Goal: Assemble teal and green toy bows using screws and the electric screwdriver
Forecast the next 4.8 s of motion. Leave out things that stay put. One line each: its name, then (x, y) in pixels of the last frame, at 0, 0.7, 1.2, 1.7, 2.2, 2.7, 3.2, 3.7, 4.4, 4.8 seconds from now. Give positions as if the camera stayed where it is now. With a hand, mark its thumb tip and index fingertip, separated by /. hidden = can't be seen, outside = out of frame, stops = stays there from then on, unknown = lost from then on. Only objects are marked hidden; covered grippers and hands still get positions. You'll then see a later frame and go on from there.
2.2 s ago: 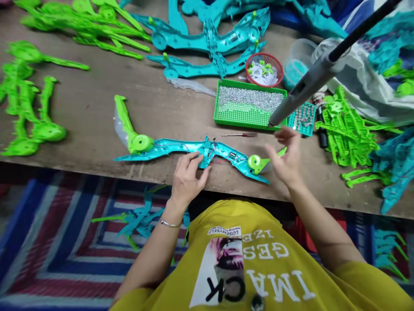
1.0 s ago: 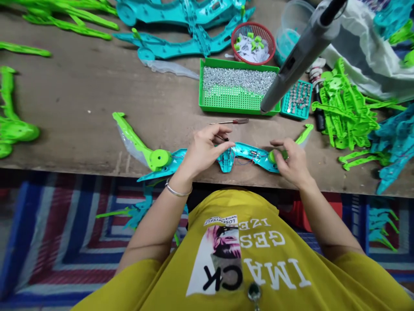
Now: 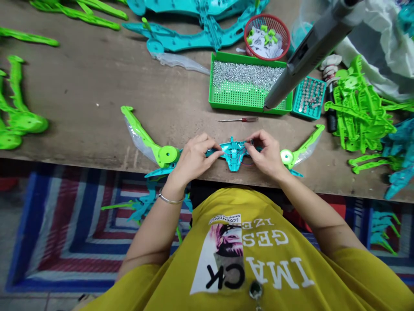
left hand: (223, 151)/(220, 151) (224, 151)/(222, 150) (225, 149)/(221, 147) (236, 141)/(236, 136) (234, 139)/(233, 133) (234, 139)/(233, 132) (246, 150)/(246, 146) (242, 151)/(243, 149) (239, 153)/(241, 151) (237, 151)/(239, 145)
right hand: (247, 145)/(247, 143) (247, 156)/(243, 153) (252, 149)/(246, 149) (282, 134)/(279, 129) (265, 153)/(258, 145) (258, 154)/(251, 154) (258, 146)/(253, 147) (261, 146)/(252, 147) (250, 136)/(237, 133) (261, 148)/(249, 148)

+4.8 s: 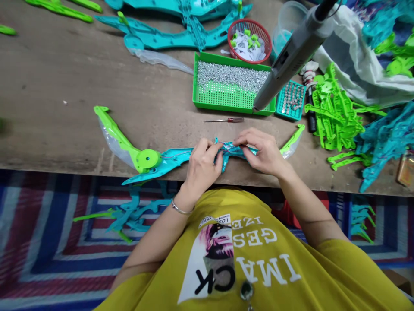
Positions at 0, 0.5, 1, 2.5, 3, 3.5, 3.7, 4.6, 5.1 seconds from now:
left hand: (222, 151)/(225, 145) (228, 150)/(232, 146) (228, 146)/(229, 145) (225, 153)/(225, 137) (229, 156)/(225, 135) (223, 145)/(224, 131) (224, 146)/(222, 126) (226, 145)/(221, 126) (229, 150)/(225, 126)
right hand: (245, 148)/(233, 148) (242, 154)/(229, 152) (242, 148)/(233, 140) (232, 148)/(231, 144) stops

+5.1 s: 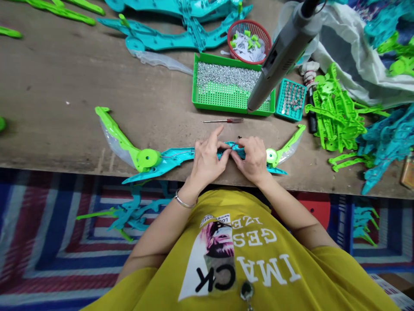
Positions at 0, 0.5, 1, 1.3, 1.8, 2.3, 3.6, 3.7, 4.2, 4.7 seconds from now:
left hand: (228, 150)/(224, 127) (226, 148)/(226, 129) (226, 145)/(224, 126) (227, 151)/(225, 126) (225, 157)/(235, 140) (230, 171)/(234, 150) (230, 171)/(234, 152) stops
right hand: (232, 148)/(233, 144) (232, 149)/(233, 151) (231, 147)/(234, 149) (233, 146)/(233, 147) (243, 147)/(232, 141) (243, 143)/(239, 145) (235, 139)/(232, 143) (235, 139)/(231, 142) (231, 143)/(230, 144) (231, 141)/(223, 137)

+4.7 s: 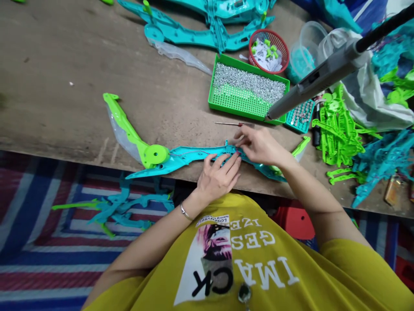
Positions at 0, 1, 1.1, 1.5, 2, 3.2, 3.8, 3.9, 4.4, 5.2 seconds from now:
right hand: (241, 146)/(234, 141) (257, 162)/(255, 159) (255, 161)/(253, 159) (259, 156)/(255, 151) (257, 155)/(251, 153) (245, 156)/(239, 152) (240, 154)/(236, 155) (240, 153)/(236, 153) (243, 156)/(234, 154) (242, 156)/(235, 155)

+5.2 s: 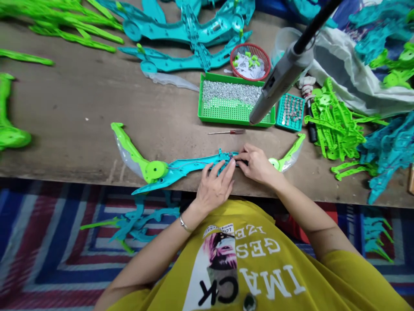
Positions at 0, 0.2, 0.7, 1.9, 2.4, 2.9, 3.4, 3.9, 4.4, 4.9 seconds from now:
teal toy bow body with green limbs: (221, 162) (221, 163) (220, 163) (221, 162) (221, 166) (224, 163) (223, 164) (219, 167) (225, 171) (224, 168)
teal bow cover shell: (202, 60) (202, 60) (197, 60) hidden (234, 156) (283, 158) (246, 150) (232, 152) (230, 161) (229, 162)
left hand: (232, 181)/(237, 162) (232, 180)/(236, 159) (234, 182)/(236, 161) (236, 181)/(236, 162) (231, 179)/(238, 167) (230, 179)/(239, 166) (230, 181)/(238, 168) (231, 182)/(239, 170) stops
right hand: (238, 162)/(231, 161) (239, 162)/(233, 163) (203, 77)/(197, 74) unknown

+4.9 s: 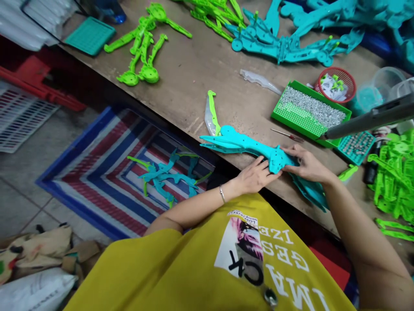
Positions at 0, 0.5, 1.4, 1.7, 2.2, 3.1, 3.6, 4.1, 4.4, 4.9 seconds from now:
left hand: (269, 177)/(281, 173) (202, 142)/(196, 133) (282, 158)/(281, 149) (280, 159)/(278, 151) (282, 160)/(279, 150) (283, 161)/(279, 150) (282, 173)/(287, 154) (276, 178)/(292, 158) (274, 180)/(288, 160) (274, 181)/(286, 159)
right hand: (281, 167)/(275, 150) (279, 168)/(276, 148) (305, 169)/(307, 149) (305, 200)/(319, 173) (304, 197)/(321, 182) (314, 203)/(320, 193) (328, 198)/(325, 194) (336, 193)/(335, 185) (322, 187)/(330, 179) (312, 211)/(315, 203)

